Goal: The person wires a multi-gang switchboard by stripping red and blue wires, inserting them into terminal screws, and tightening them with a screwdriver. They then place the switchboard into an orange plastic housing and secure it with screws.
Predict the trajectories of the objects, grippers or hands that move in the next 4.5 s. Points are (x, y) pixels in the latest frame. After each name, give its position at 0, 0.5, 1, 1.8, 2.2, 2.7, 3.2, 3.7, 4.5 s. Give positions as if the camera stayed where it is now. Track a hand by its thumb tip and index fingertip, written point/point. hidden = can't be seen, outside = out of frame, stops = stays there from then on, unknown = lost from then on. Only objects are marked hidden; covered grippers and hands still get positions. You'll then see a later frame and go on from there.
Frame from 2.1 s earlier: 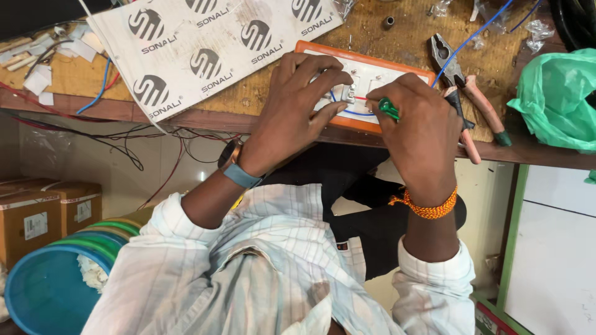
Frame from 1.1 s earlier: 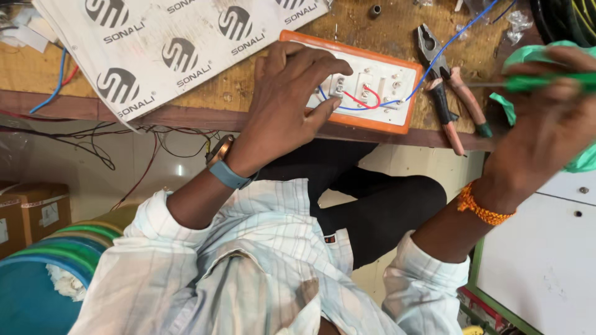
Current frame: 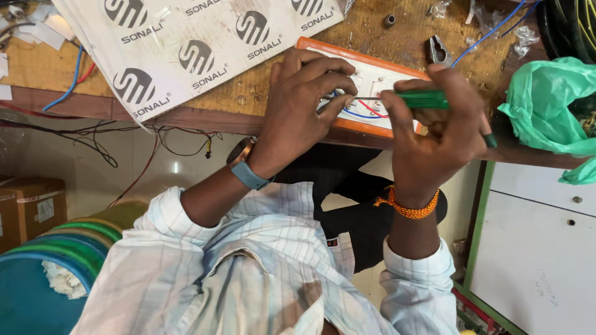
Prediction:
green-handled screwdriver: (405, 99) (406, 97) (400, 91) (378, 93) (381, 93) (386, 91) (475, 166) hidden hidden
short red wire: (374, 112) (374, 112) (374, 112) (374, 112) (374, 112) (374, 112) (374, 112) (369, 109) (360, 98)
left hand: (350, 100)/(348, 92) (348, 102)/(349, 94) (346, 103)/(346, 95) (364, 100)/(381, 79) (367, 104)/(379, 97) (371, 113)/(377, 85) (349, 101)/(349, 94) (358, 108)/(349, 81) (341, 112)/(335, 97)
right hand: (387, 86)/(433, 73) (386, 87)/(426, 78) (389, 77)/(418, 64) (376, 92)/(387, 60) (386, 96)/(402, 59) (406, 83)/(430, 45) (513, 134)/(495, 116) (368, 116)/(380, 101) (368, 101)/(370, 97)

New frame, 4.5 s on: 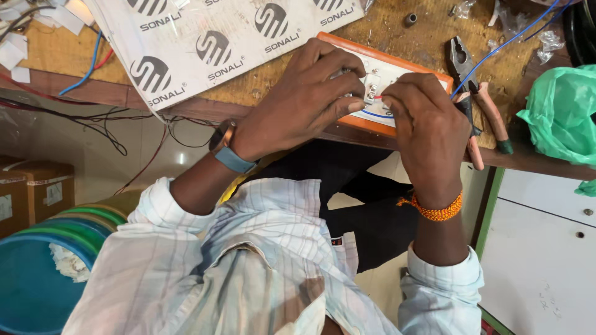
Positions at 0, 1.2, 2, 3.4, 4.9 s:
green-handled screwdriver: hidden (532, 165) (514, 147) (428, 82) (415, 92)
short red wire: (380, 97) (396, 104) stops
left hand: (361, 110)/(355, 94) (410, 169)/(414, 147) (417, 154)/(419, 138) (369, 95)/(371, 85) (366, 101)/(367, 92)
right hand: (388, 100)/(390, 96) outside (529, 137)/outside (417, 83)/(461, 55) (400, 94)/(429, 70)

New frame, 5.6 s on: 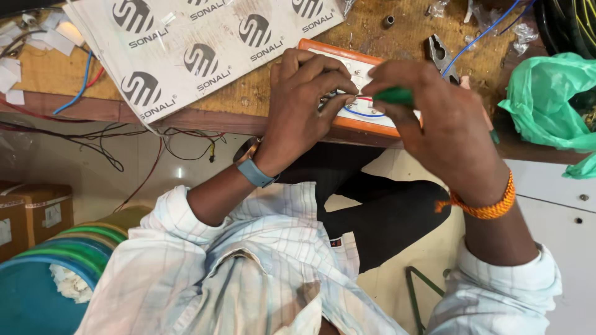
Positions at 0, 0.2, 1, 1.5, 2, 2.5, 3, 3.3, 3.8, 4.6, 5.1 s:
green-handled screwdriver: (387, 96) (385, 94) (554, 118) (417, 110) (420, 98) (435, 105) (426, 108) (426, 109) (458, 133) (400, 118) (396, 117)
orange and white switchboard: (361, 91) (361, 91) (361, 91) (376, 94) (371, 93) (369, 95) (358, 100) (368, 104) (366, 100) (360, 96) (360, 96)
short red wire: (369, 99) (369, 99) (369, 75) (378, 71) (375, 74) (396, 86) (385, 89) (387, 93) (372, 102) (368, 95) (370, 97)
left hand: (351, 101)/(350, 92) (350, 101)/(350, 93) (372, 86)/(385, 62) (361, 80)/(367, 54) (363, 87)/(366, 71) (385, 98)/(383, 89) (377, 91)/(375, 88) (372, 95)/(370, 87) (360, 101)/(357, 93) (358, 95)/(356, 83) (358, 97)/(359, 84)
right hand: (377, 105)/(388, 78) (371, 104)/(384, 76) (539, 109)/(574, 87) (387, 93)/(404, 73) (392, 81)/(399, 75) (406, 89)/(410, 78) (388, 86)/(400, 85) (386, 94)/(411, 78) (435, 104)/(434, 108) (377, 108)/(391, 107) (375, 108)/(389, 105)

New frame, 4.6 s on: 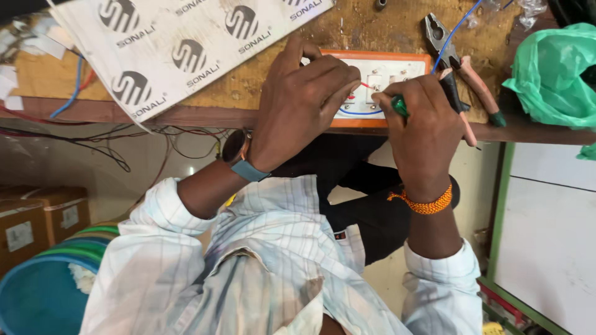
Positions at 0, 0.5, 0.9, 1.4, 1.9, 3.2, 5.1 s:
green-handled screwdriver: (401, 106) (398, 106) (423, 115) (407, 105) (461, 115) (481, 33) (481, 33)
short red wire: (365, 85) (368, 86) (370, 89) (374, 89) hidden (365, 62) (365, 62)
left hand: (354, 85)/(352, 73) (355, 87)/(355, 73) (358, 88)/(359, 75) (365, 90)/(364, 77) (352, 90)/(352, 82) (358, 125)/(378, 46) (333, 91)/(329, 54)
right hand: (377, 97)/(390, 95) (374, 97)/(388, 93) (381, 97)/(396, 80) (379, 90)/(384, 85) (413, 90)/(432, 75) (517, 29)/outside unknown

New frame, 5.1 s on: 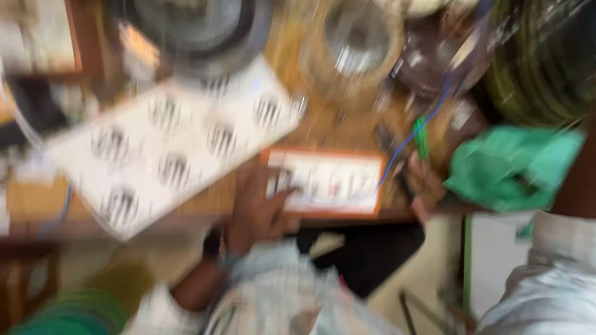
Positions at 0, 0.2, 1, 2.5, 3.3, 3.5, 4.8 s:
long red wire: hidden hidden hidden (382, 167) (400, 171) (413, 171) (402, 181)
long blue wire: (410, 138) (410, 138) (410, 138) (410, 138) (387, 183) (400, 183) (406, 201)
left hand: (300, 220)/(296, 186) (294, 217)/(291, 195) (309, 246)/(309, 239) (334, 216)/(324, 209) (336, 218)/(326, 211) (338, 218)/(328, 212) (427, 142)/(423, 145)

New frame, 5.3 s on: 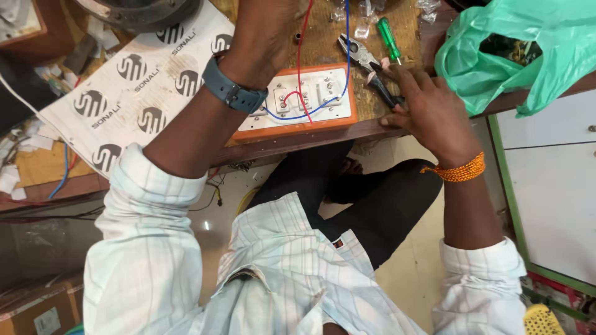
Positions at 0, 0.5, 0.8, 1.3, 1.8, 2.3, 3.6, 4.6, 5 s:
pink-handled pliers: (379, 72) (437, 42) (456, 38) (403, 18) (393, 15) (422, 46) (406, 75) stops
long red wire: (321, 46) (283, 47) (276, 57) outside (321, 4) (272, 71) (420, 221) (445, 260) (504, 155)
long blue wire: (368, 53) (365, 41) (366, 30) (372, 31) (368, 45) stops
right hand: (389, 117)/(397, 64) (459, 68)/(440, 46) (428, 80)/(422, 70) (384, 75)/(390, 29) (380, 73)/(394, 29) (407, 89)/(448, 40) (451, 297)/(458, 290) (478, 315)/(499, 319) (465, 164)/(465, 170)

